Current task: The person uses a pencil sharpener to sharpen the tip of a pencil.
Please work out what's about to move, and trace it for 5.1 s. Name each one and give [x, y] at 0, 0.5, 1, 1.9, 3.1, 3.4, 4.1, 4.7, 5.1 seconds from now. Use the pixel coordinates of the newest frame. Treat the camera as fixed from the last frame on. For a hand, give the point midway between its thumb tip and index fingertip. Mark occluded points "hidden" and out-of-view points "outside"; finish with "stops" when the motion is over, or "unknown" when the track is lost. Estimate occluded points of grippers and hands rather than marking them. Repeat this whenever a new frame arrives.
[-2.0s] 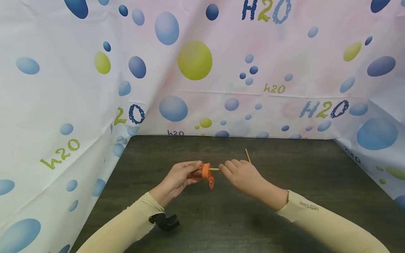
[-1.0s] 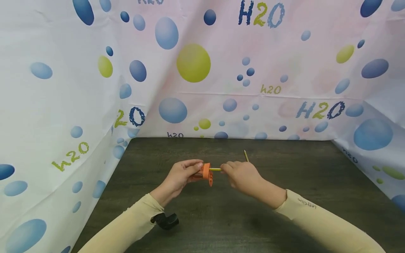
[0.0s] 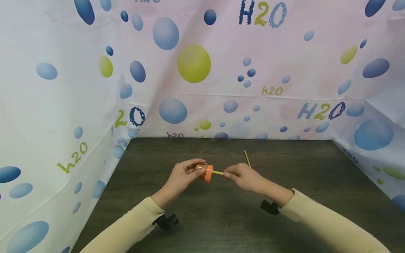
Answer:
orange pencil sharpener: [205, 172] [202, 171] [204, 173] [199, 168] [193, 168] [191, 167] [189, 168] stops
yellow pencil: [225, 174] [222, 169] [224, 177] [226, 176] [230, 180] [234, 180] [236, 174] [235, 171] [236, 167]
left hand: [206, 167] [200, 164] [204, 168] [197, 162] [189, 161] [187, 160] [185, 161] stops
right hand: [223, 181] [221, 173] [220, 182] [226, 181] [230, 185] [230, 182] [232, 174] [231, 171] [232, 167]

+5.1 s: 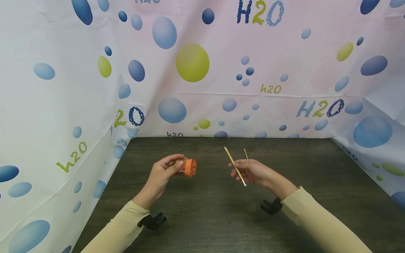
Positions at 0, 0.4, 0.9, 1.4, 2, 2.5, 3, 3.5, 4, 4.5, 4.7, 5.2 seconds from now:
yellow pencil: [235, 166] [234, 161] [233, 154] [230, 152] [227, 150] [225, 152] [224, 154] [224, 156] [224, 159] stops
right hand: [231, 166] [230, 161] [230, 154] [226, 151] [225, 149] [224, 151] [223, 154] [223, 156] [223, 159] stops

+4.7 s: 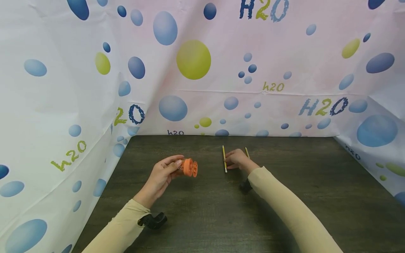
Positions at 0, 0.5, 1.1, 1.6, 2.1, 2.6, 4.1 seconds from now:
orange pencil sharpener: [185, 167] [185, 166] [184, 166] [182, 160] [182, 158] [182, 154] [184, 136]
left hand: [181, 160] [180, 160] [181, 159] [176, 156] [179, 155] [181, 153] [181, 136]
right hand: [224, 159] [224, 159] [223, 160] [221, 170] [222, 176] stops

